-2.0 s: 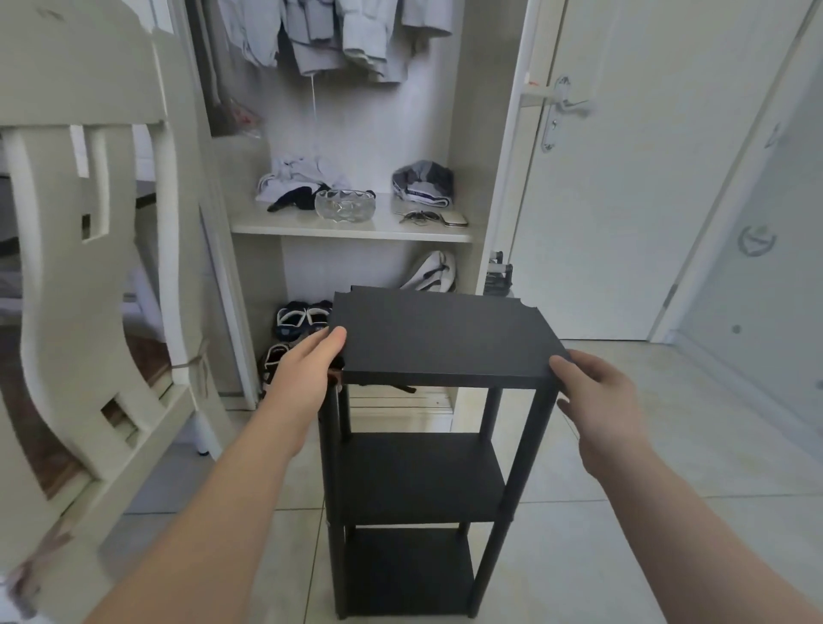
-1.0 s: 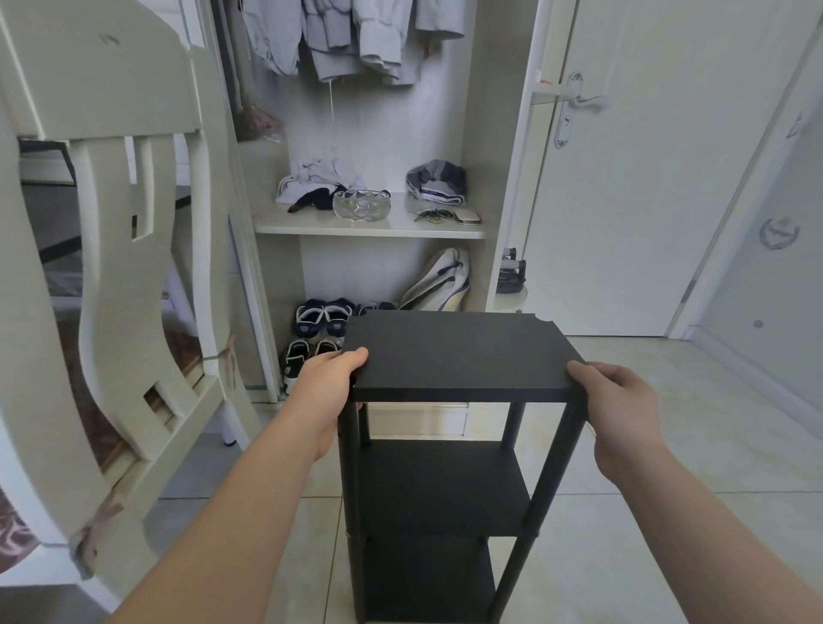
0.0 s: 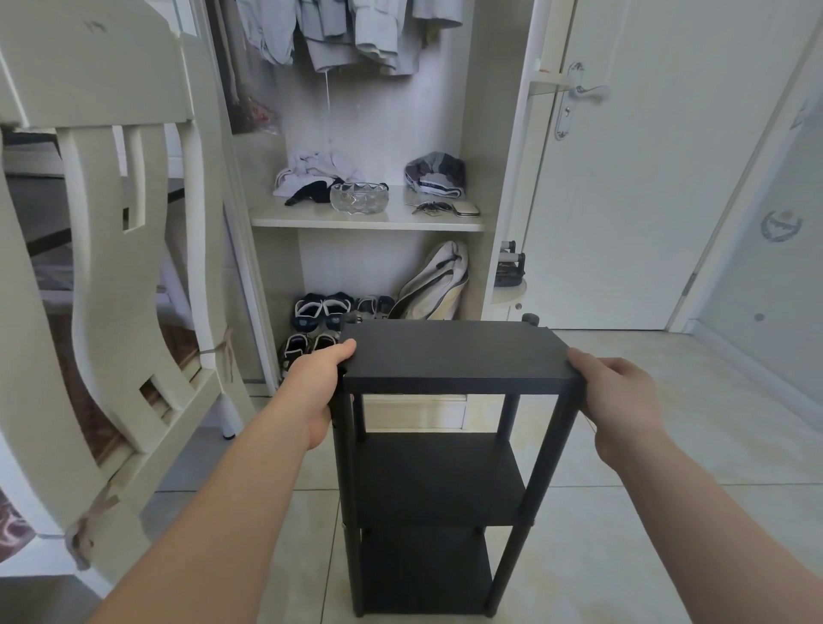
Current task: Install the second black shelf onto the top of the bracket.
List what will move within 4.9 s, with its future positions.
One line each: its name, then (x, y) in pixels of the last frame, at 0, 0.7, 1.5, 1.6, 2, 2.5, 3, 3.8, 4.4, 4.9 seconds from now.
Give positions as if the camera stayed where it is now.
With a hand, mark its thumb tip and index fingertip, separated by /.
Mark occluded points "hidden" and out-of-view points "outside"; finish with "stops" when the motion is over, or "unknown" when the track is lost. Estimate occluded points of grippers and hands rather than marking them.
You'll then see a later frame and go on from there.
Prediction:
left hand: (355, 342)/(361, 352) (351, 338)/(358, 346) (355, 333)/(360, 344) (357, 335)/(362, 345) (361, 337)/(367, 347) (364, 346)/(374, 349) (370, 353)/(376, 356) (369, 362)/(373, 365) (369, 358)/(365, 366) (367, 363)/(365, 370)
right hand: (568, 350)/(573, 366) (565, 343)/(566, 359) (554, 348)/(562, 363) (555, 343)/(563, 362) (560, 344)/(569, 362) (564, 344)/(568, 362) (565, 348)/(571, 367) (561, 366)/(564, 372) stops

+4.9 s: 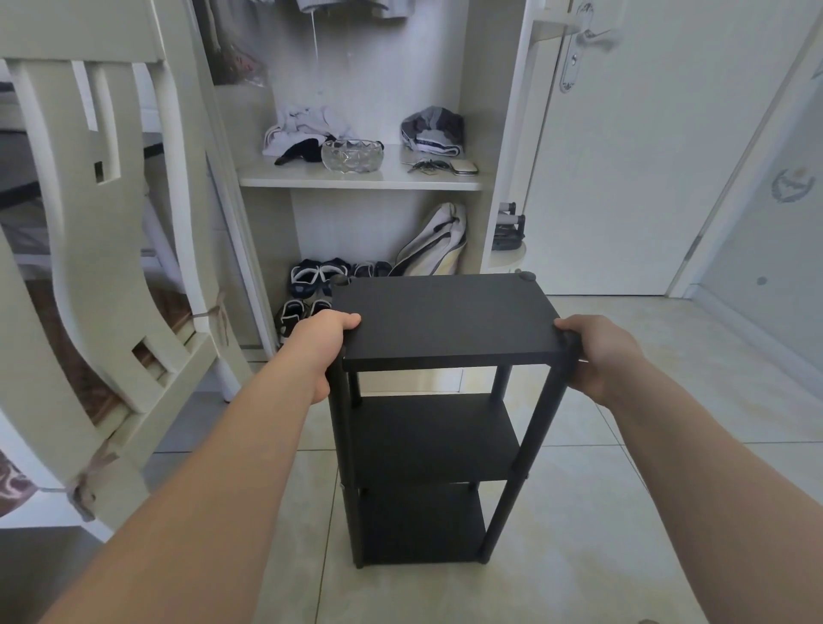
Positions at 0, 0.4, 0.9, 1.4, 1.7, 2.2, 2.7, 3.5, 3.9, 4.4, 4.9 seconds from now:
left hand: (358, 321)/(357, 328) (354, 314)/(353, 324) (354, 317)/(350, 326) (378, 338)/(330, 338) (384, 321)/(357, 300) (468, 354)/(471, 370) (418, 336)/(422, 354) (408, 329)/(413, 341) (413, 327)/(413, 342) (416, 320)/(414, 337) (419, 337)/(414, 336)
right hand: (552, 328)/(557, 330) (556, 322)/(553, 333) (556, 324)/(555, 335) (566, 331)/(564, 339) (556, 350)/(549, 360) (561, 317)/(559, 350) (521, 329)/(501, 347) (514, 335)/(501, 351) (520, 335)/(510, 351) (514, 328)/(501, 346) (512, 332)/(502, 353)

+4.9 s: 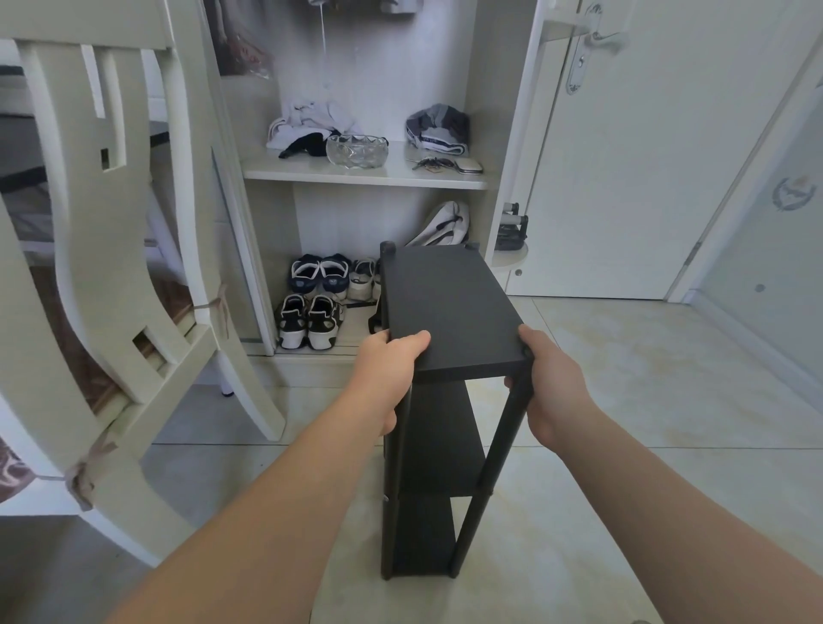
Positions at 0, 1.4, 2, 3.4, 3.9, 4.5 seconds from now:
left hand: (423, 334)/(418, 333) (407, 321)/(414, 336) (404, 327)/(409, 343) (380, 339)/(398, 372) (409, 342)/(413, 356) (410, 346)/(414, 356)
right hand: (516, 331)/(506, 351) (511, 340)/(502, 347) (504, 328)/(498, 343) (526, 332)/(514, 352) (508, 349)/(508, 364) (508, 352)/(511, 362)

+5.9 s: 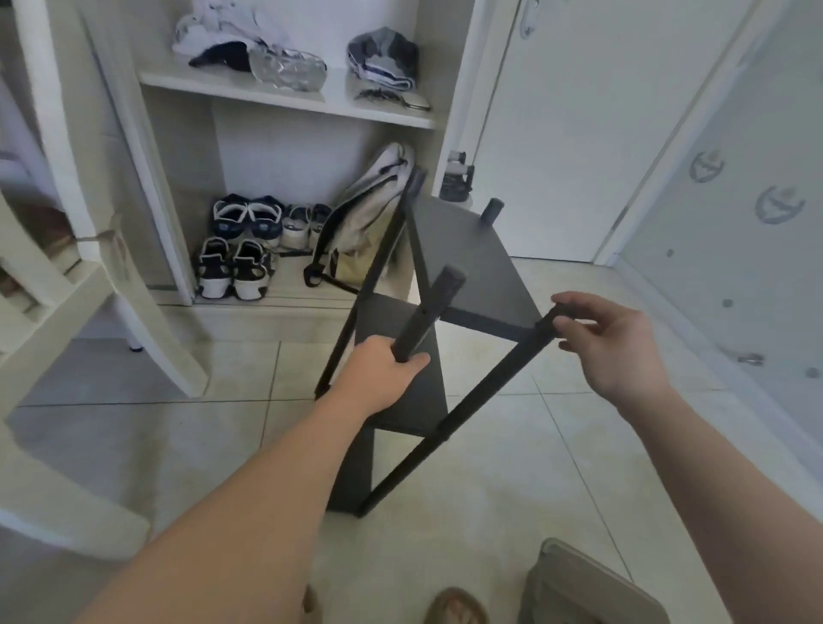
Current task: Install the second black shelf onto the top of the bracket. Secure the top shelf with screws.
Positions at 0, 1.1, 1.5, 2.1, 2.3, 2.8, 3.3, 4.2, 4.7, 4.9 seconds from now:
black shelf board: (471, 264) (462, 407) (444, 416) stops
black tiered rack frame: (405, 380) (358, 398) (345, 416) (347, 424) (347, 424) (347, 424) (347, 424) (346, 401) stops
silver screw: hidden hidden hidden hidden hidden hidden (573, 560) (472, 474) stops
left hand: (426, 352)/(406, 371) (446, 453)/(418, 450) (428, 472)/(409, 471) (524, 568)/(537, 549) outside/(541, 610) (529, 617)/(529, 610) (515, 533)/(520, 522) (466, 445)/(455, 464) (460, 452)/(447, 465) (460, 452)/(447, 467)
right hand: (559, 322)/(551, 301) (480, 498)/(482, 497) (487, 497)/(481, 488) (600, 610)/(591, 606) outside outside (576, 555)/(578, 555) (476, 481)/(480, 480) (471, 478)/(476, 477) (468, 479)/(473, 479)

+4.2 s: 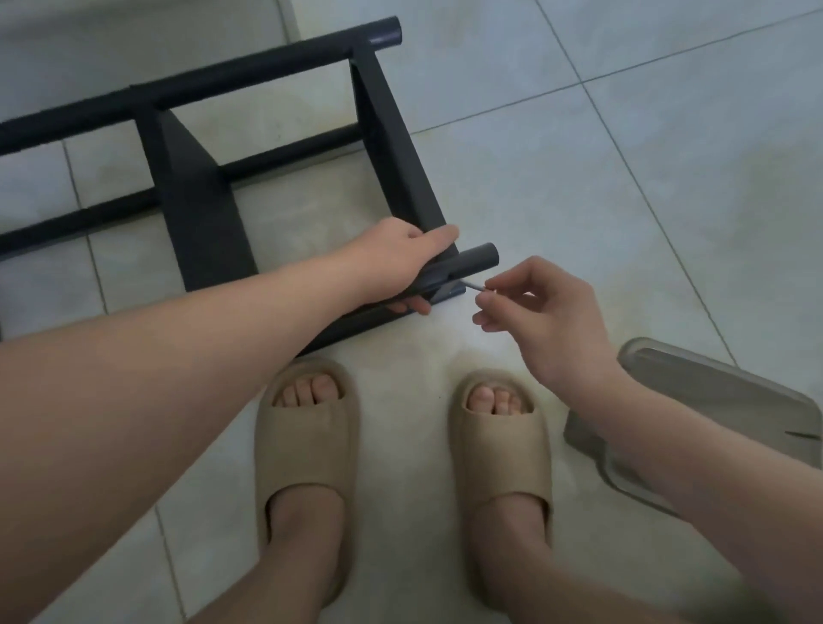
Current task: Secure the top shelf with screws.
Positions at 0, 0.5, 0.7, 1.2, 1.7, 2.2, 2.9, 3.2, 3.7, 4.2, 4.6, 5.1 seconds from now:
black tiered rack frame: (199, 199) (200, 203) (201, 205) (199, 206) (199, 205) (200, 205) (199, 206) (199, 207) (198, 207) (198, 209) (206, 217) (213, 248)
silver screw: (473, 287) (463, 284) (460, 284) (451, 286) (448, 283) (450, 284) hidden hidden hidden hidden hidden hidden
left hand: (452, 227)/(437, 268) (443, 242)/(423, 271) (443, 243)/(424, 274) (445, 245)/(426, 275) (444, 246)/(425, 275) (446, 246)/(426, 276) (445, 245)/(427, 275) (446, 246)/(429, 275) (442, 248)/(429, 272) (444, 247)/(431, 270) (445, 247)/(428, 267) (548, 337)/(548, 287)
right hand: (483, 296)/(492, 296) (473, 295)/(482, 296) (467, 297)/(476, 298) (450, 294)/(462, 299) (451, 293)/(460, 297) (454, 293)/(457, 294) (443, 286)/(475, 248) (439, 283)/(469, 254) (444, 283)/(464, 264) (451, 282)/(458, 264) (447, 282)/(460, 257) (597, 373)/(602, 318)

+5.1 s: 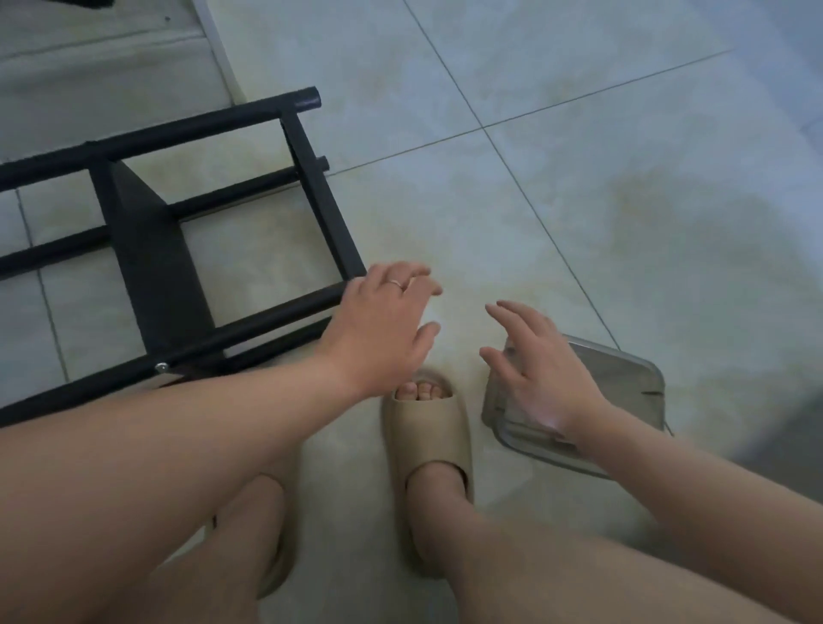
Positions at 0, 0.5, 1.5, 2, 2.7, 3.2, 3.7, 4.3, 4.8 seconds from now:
black shelf board: (320, 199) (320, 199) (320, 199) (320, 199) (320, 199) (326, 198) (347, 239) (356, 250) (356, 250)
black tiered rack frame: (154, 264) (154, 264) (154, 264) (154, 264) (154, 264) (170, 253) (192, 282) (193, 291) (189, 293)
left hand: (437, 322)/(438, 285) (510, 417)/(518, 388) (499, 393)/(523, 355) (502, 393)/(523, 354) (374, 277)/(393, 290) (326, 277)/(351, 273) (355, 328)/(369, 324) (357, 321)/(369, 321) (371, 324)/(365, 332)
right hand: (485, 352)/(490, 310) (530, 397)/(521, 386) (491, 398)/(505, 398) (516, 391)/(521, 391) (387, 269)/(387, 265) (358, 313)/(339, 235) (371, 357)/(351, 274) (371, 369)/(342, 259) (370, 367)/(346, 263)

